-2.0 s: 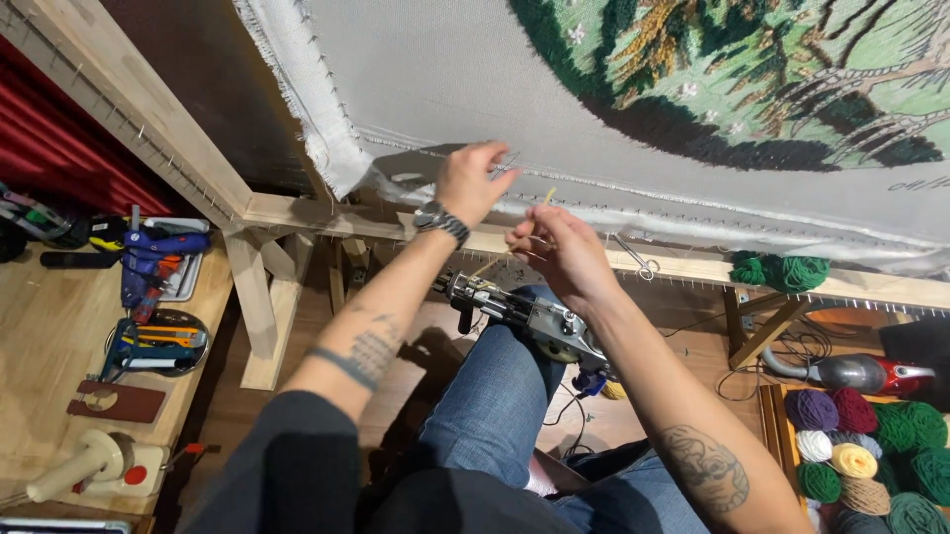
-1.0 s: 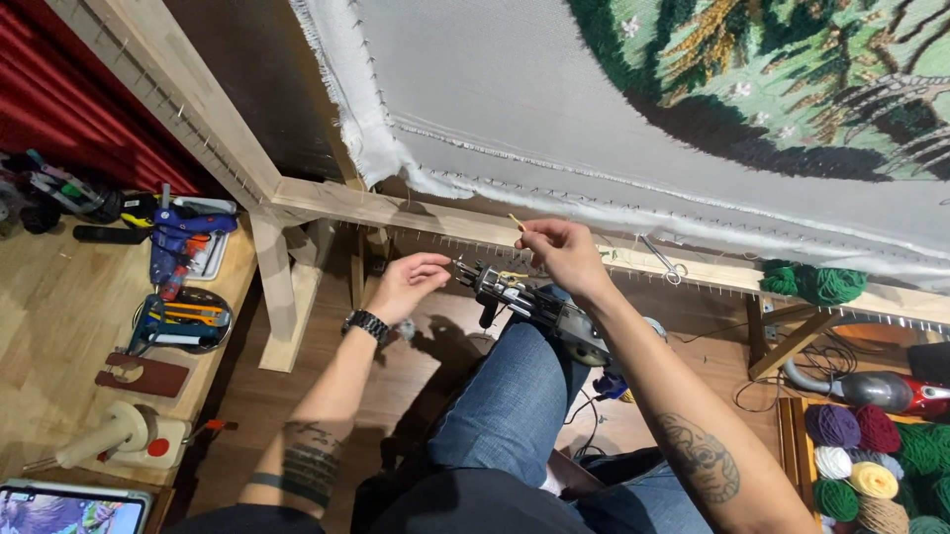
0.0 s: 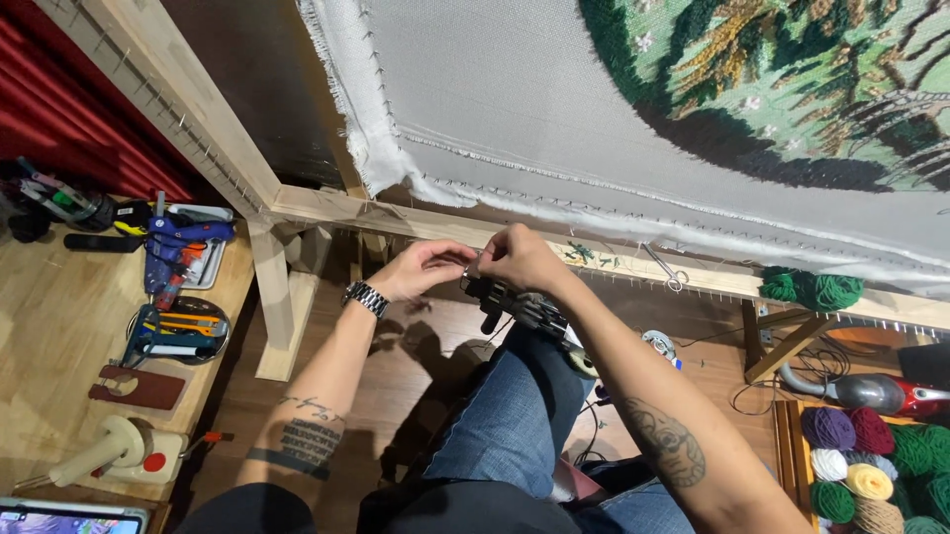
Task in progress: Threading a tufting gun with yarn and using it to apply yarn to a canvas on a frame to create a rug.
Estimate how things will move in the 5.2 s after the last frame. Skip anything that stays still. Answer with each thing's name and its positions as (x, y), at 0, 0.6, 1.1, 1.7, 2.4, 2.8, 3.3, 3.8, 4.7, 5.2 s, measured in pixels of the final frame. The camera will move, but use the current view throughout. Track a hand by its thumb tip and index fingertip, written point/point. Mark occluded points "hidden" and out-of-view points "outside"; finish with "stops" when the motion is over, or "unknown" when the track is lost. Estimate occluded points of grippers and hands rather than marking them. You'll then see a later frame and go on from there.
silver and blue tufting gun: (549, 319) (549, 319) (549, 319) (549, 319) (549, 319) (549, 319) (549, 319) (549, 319) (549, 319) (586, 333)
wire needle threader with tassel: (422, 297) (441, 303) (443, 297) (447, 302) (453, 307) (460, 296) (468, 284) (476, 271) (596, 209) (597, 218)
yellow yarn strand: hidden (501, 254) (487, 254) (485, 257) (466, 271) (465, 279) (465, 277) (471, 273) (494, 280) (494, 280)
left hand: (463, 273)/(475, 255) (482, 263)/(488, 242) (482, 266)/(488, 246) (482, 268)/(485, 259) (452, 282)/(456, 278) (450, 287)/(460, 273) (428, 309)/(434, 303) (400, 295)/(405, 287) (446, 300)/(450, 278) (495, 342)/(482, 319)
right hand: (474, 271)/(484, 271) (499, 265)/(499, 263) (484, 261)/(480, 255) (483, 256)/(478, 253) (474, 266)/(469, 264) (471, 278)/(467, 277) (476, 278)/(474, 277) (474, 268)/(474, 256) (677, 171)/(681, 165) (667, 167)/(668, 161)

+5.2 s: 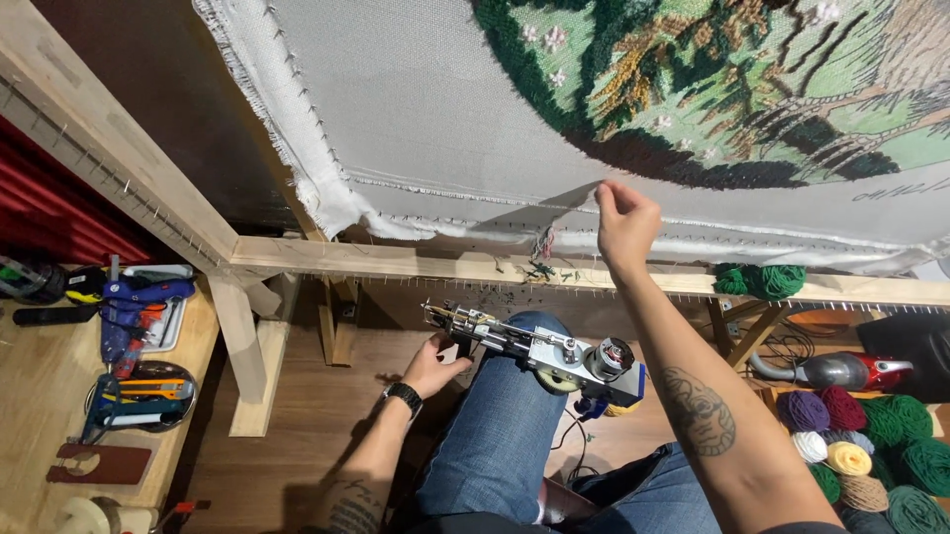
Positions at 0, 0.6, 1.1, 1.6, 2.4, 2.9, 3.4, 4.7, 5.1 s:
silver and blue tufting gun: (546, 350) (554, 344) (640, 315) (780, 305) (876, 336) (888, 315) (923, 313) (908, 320) (905, 323)
left hand: (464, 369)/(450, 347) (483, 345)/(477, 362) (541, 297)/(531, 294) (645, 289)/(649, 275) (696, 315)/(696, 292) (667, 282)/(692, 293) (654, 139)/(665, 126) (650, 80)/(646, 67) (660, 73)/(651, 70)
right hand: (600, 185)/(601, 179) (585, 290)/(584, 322) (631, 364)/(643, 359) (754, 368)/(754, 376) (824, 392)/(819, 405) (845, 382)/(841, 388) (889, 394)/(870, 387) (877, 401)/(858, 393) (868, 398)/(855, 396)

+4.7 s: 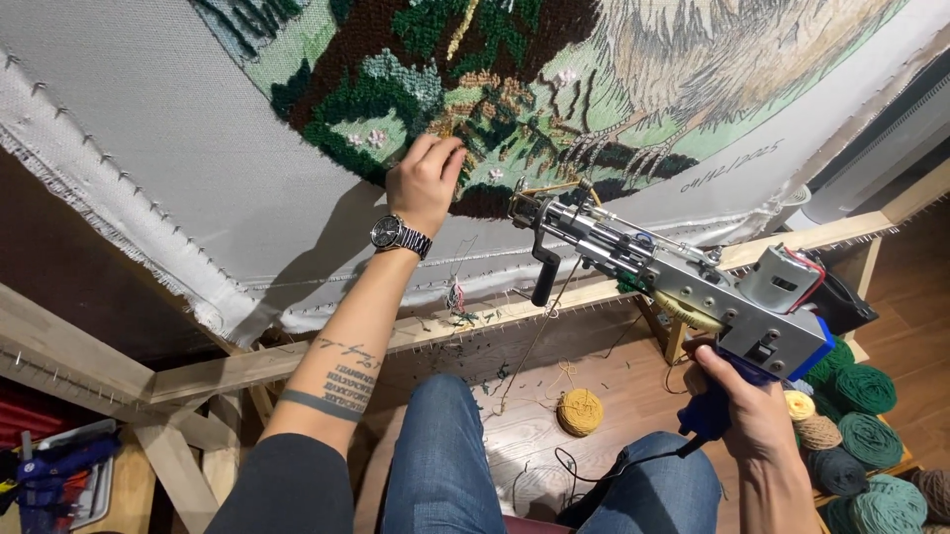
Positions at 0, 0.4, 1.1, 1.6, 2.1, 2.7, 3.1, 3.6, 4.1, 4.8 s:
silver and blue tufting gun: (683, 282) (680, 286) (672, 292) (648, 275) (650, 260) (646, 255) (643, 245) (641, 261) (562, 290) (492, 384)
left hand: (463, 152)/(457, 143) (466, 146)/(461, 145) (470, 128)/(458, 139) (472, 121)/(456, 149) (550, 261)/(543, 248) (549, 251)/(555, 253) (539, 249)/(546, 252) (530, 254)/(545, 255) (496, 284)/(503, 296) (423, 398)/(418, 410)
right hand: (700, 349)/(692, 347) (693, 349)/(691, 350) (690, 350)/(693, 360) (668, 340)/(676, 345) (659, 319)/(665, 325) (650, 315)/(658, 320) (647, 303)/(656, 314) (686, 309)/(668, 303) (583, 340)/(612, 331) (511, 431)/(529, 389)

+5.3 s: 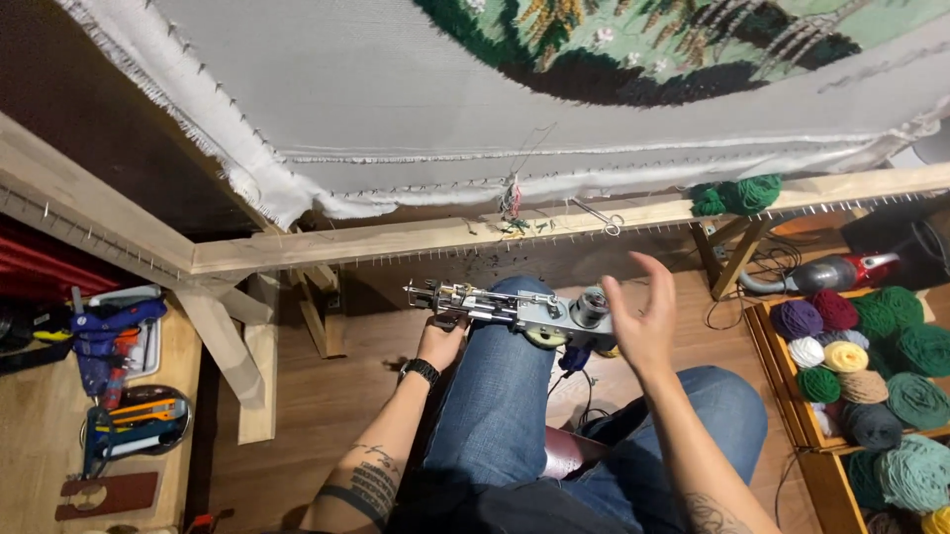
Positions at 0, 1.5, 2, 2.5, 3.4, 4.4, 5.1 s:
silver and blue tufting gun: (531, 311) (579, 316) stops
yellow yarn strand: hidden (665, 91) (675, 157) (674, 185) (701, 203) (636, 160) (610, 185)
left hand: (465, 322)/(468, 334) (551, 20)/(565, 14) (492, 41)/(503, 32) (572, 177)/(585, 173) (594, 207)/(597, 210) (580, 162)/(580, 157) (566, 132)/(559, 134)
right hand: (604, 282)/(628, 253) (589, 244)/(605, 254) (825, 266)/(813, 276) unknown

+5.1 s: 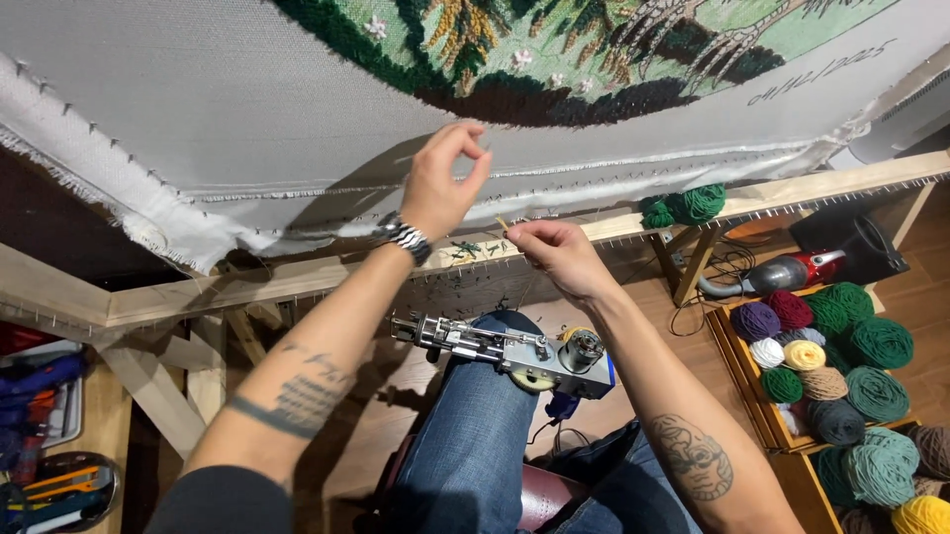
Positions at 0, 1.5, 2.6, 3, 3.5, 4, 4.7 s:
silver and blue tufting gun: (520, 353) (491, 369) (493, 402) (417, 392) stops
wire needle threader with tassel: hidden hidden (370, 393) (358, 387) (363, 363) (372, 362) (395, 335)
yellow yarn strand: (503, 225) (463, 339) (449, 330) hidden hidden hidden (419, 284)
left hand: (487, 157)/(481, 160) (427, 338)/(434, 321) (435, 331)/(440, 323) (360, 316)/(376, 327) (385, 329)/(390, 318) (393, 321)/(397, 310) (404, 308)/(408, 293)
right hand: (510, 235)/(507, 231) (468, 342)/(463, 336) (444, 345)/(437, 313) (432, 298)/(425, 300) (424, 297)/(418, 274) (401, 316)/(407, 317) (407, 290)/(403, 284)

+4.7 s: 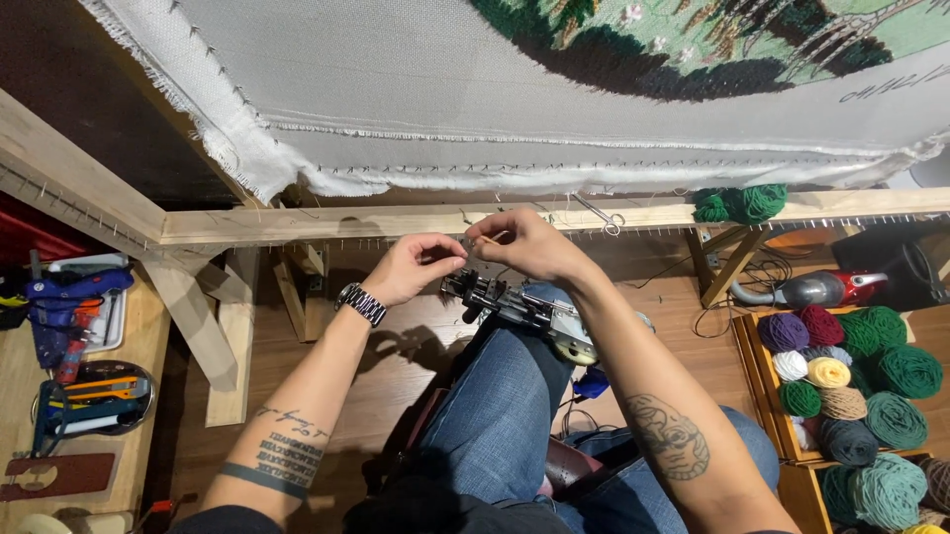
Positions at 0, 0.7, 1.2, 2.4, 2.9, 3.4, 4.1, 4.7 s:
wire needle threader with tassel: (444, 291) (437, 295) (444, 294) (414, 321) (432, 289) (454, 252) (469, 172) (478, 191)
yellow yarn strand: (484, 240) (472, 250) (464, 257) (443, 282) (449, 280) (464, 279) stops
left hand: (461, 264)/(466, 250) (466, 261)/(473, 253) (462, 267)/(463, 259) (426, 291)/(432, 283) (377, 321)/(381, 316) (452, 230)/(453, 216) (420, 249)/(424, 233) (481, 333)/(481, 323)
right hand: (471, 245)/(464, 239) (471, 254)/(466, 255) (467, 256)/(457, 253) (454, 278)/(454, 271) (456, 276)/(457, 274) (454, 200)/(453, 191) (537, 134)/(534, 130) (504, 141)/(507, 134)

